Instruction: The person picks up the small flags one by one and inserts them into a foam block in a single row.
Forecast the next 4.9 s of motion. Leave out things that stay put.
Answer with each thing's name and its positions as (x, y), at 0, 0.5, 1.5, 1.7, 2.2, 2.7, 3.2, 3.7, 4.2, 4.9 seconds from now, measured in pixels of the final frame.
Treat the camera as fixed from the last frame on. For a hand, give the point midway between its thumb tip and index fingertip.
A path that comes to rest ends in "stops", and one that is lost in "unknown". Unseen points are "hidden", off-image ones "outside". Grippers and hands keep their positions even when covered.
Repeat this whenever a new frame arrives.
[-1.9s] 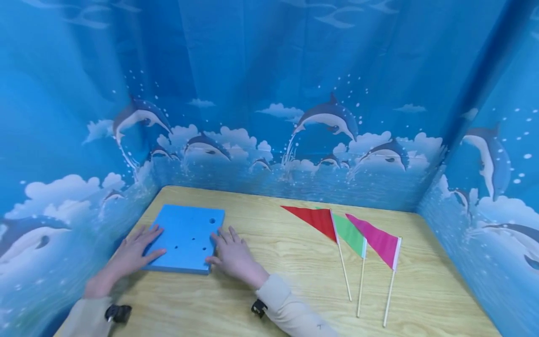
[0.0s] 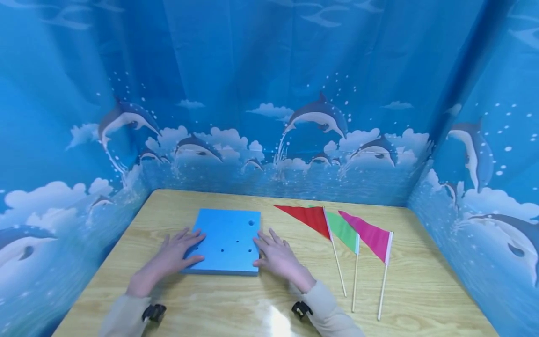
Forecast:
blue foam block: (224, 242) (244, 243) (279, 253) stops
red flag: (316, 219) (316, 219) (316, 219) (316, 219) (316, 219) (316, 219) (305, 216) (314, 211) (325, 200) (299, 185)
left hand: (204, 248) (222, 250) unknown
right hand: (252, 251) (274, 253) (310, 266) (311, 266) (334, 244) (336, 254) (338, 253) (336, 246) (334, 236) (304, 219)

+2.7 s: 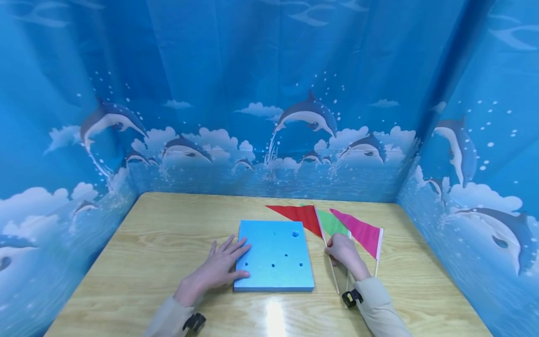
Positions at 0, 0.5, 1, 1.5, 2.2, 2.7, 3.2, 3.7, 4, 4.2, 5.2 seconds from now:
red flag: (307, 218) (297, 216) (306, 210) (316, 199) (290, 184) (260, 179) (246, 188) (242, 194) stops
right hand: (328, 252) (330, 252) (328, 244) (326, 234) (296, 219) (258, 217) (248, 223) (246, 227) (247, 228) (245, 229) (255, 230)

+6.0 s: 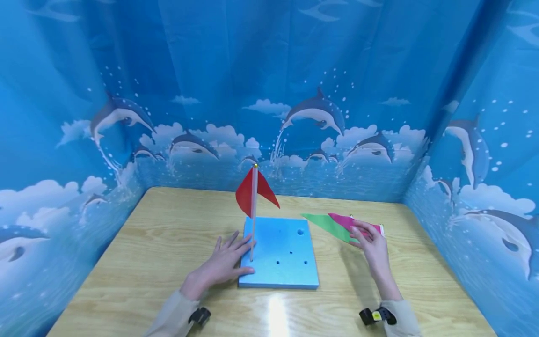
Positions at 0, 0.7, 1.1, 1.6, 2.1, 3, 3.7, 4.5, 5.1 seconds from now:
green flag: (341, 232) (341, 232) (345, 234) (338, 232) (339, 225) (335, 190) (299, 180) (279, 191) (275, 196)
right hand: (353, 225) (372, 254) (369, 263) (367, 265) (367, 254) (340, 224) (295, 216) (280, 228) (278, 232)

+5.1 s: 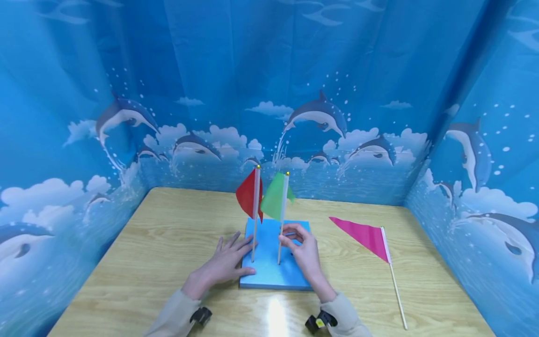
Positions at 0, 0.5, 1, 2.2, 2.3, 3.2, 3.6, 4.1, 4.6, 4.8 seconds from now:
pink flag: (374, 239) (374, 239) (374, 239) (374, 239) (374, 239) (370, 238) (365, 224) (352, 200) (331, 184) (321, 186)
right hand: (279, 232) (282, 232) (302, 226) (397, 260) (398, 264) (390, 271) (382, 255) (357, 229) (332, 215) (323, 215)

